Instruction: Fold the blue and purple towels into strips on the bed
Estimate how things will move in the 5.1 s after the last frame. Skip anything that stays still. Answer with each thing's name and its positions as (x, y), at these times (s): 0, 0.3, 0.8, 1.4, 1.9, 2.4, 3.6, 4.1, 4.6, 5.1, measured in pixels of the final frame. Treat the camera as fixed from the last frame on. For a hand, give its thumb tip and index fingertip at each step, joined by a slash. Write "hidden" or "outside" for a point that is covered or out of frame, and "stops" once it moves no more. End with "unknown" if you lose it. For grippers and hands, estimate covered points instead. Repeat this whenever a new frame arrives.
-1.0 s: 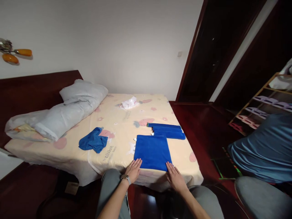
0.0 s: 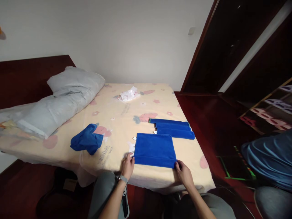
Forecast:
left hand: (133, 158)/(133, 154) (133, 160)/(134, 158) (153, 173)/(156, 162) (139, 169)/(142, 159) (134, 167)/(140, 160) (137, 152)/(136, 149) (154, 166)/(157, 156) (143, 163)/(144, 152) (129, 164)/(129, 153) (151, 162)/(153, 152)
right hand: (177, 162)/(175, 161) (177, 165)/(177, 162) (161, 172)/(159, 162) (170, 174)/(169, 162) (177, 173)/(173, 164) (176, 157)/(174, 158) (158, 166)/(156, 156) (164, 168)/(165, 156) (175, 174)/(178, 162) (151, 164)/(151, 153)

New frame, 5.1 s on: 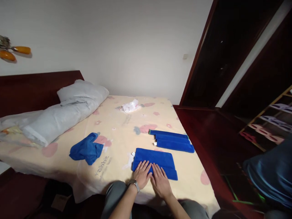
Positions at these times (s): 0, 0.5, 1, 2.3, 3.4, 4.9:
left hand: (151, 174)/(152, 163) (137, 173)/(140, 162) (134, 175)/(138, 162) stops
right hand: (151, 176)/(151, 164) (167, 181)/(169, 169) (169, 181)/(169, 168) stops

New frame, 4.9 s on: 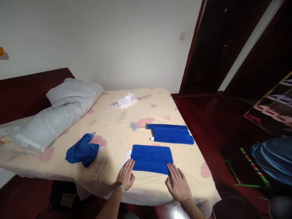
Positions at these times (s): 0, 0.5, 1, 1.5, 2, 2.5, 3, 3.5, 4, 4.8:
royal blue towel: (151, 159) (152, 159) (152, 159) (152, 159) (154, 162) (153, 160) (152, 155) (152, 155) (152, 153) (154, 148)
left hand: (131, 174)/(135, 161) (131, 174)/(136, 161) (131, 175)/(135, 161) (131, 174)/(136, 160) (131, 175)/(136, 162) (131, 172)/(135, 162) (134, 155)/(133, 151) (135, 155)/(133, 149) (145, 163)/(149, 154) (135, 146)/(136, 142)

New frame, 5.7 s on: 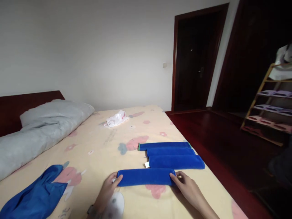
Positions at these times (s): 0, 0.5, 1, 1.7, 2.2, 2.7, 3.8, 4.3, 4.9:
royal blue towel: (146, 177) (158, 154) (170, 150) stops
lighter blue towel with a pink stain: (36, 195) (36, 195) (36, 195) (36, 195) (31, 208) (30, 208) (152, 212) (155, 206) (161, 202)
left hand: (123, 174)/(123, 176) (135, 155)/(132, 152) (150, 147)/(147, 147) (132, 140)/(133, 141) outside outside/(50, 218) (129, 165)/(132, 169) (130, 176)/(143, 170) (137, 172)/(136, 169)
right hand: (171, 173)/(174, 181) (189, 148)/(189, 147) (192, 146)/(193, 147) (191, 135)/(191, 136) unknown

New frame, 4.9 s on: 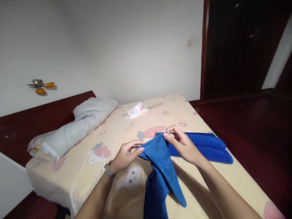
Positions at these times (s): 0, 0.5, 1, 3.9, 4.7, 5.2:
lighter blue towel with a pink stain: (161, 172) (143, 171) (146, 200) (137, 185) (120, 188) (104, 186)
left hand: (145, 150)/(145, 148) (124, 145)/(127, 144) (106, 160)/(101, 162) unknown
right hand: (165, 136)/(166, 138) (175, 150)/(183, 148) outside (169, 143)/(169, 143) (113, 156)/(117, 157) (113, 149)/(115, 147)

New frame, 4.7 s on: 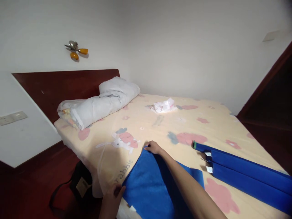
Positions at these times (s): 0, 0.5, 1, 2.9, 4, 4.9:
lighter blue towel with a pink stain: (157, 189) (171, 197) hidden (175, 187) (176, 180) (175, 181)
right hand: (142, 147)/(147, 149) (181, 154)/(176, 150) unknown

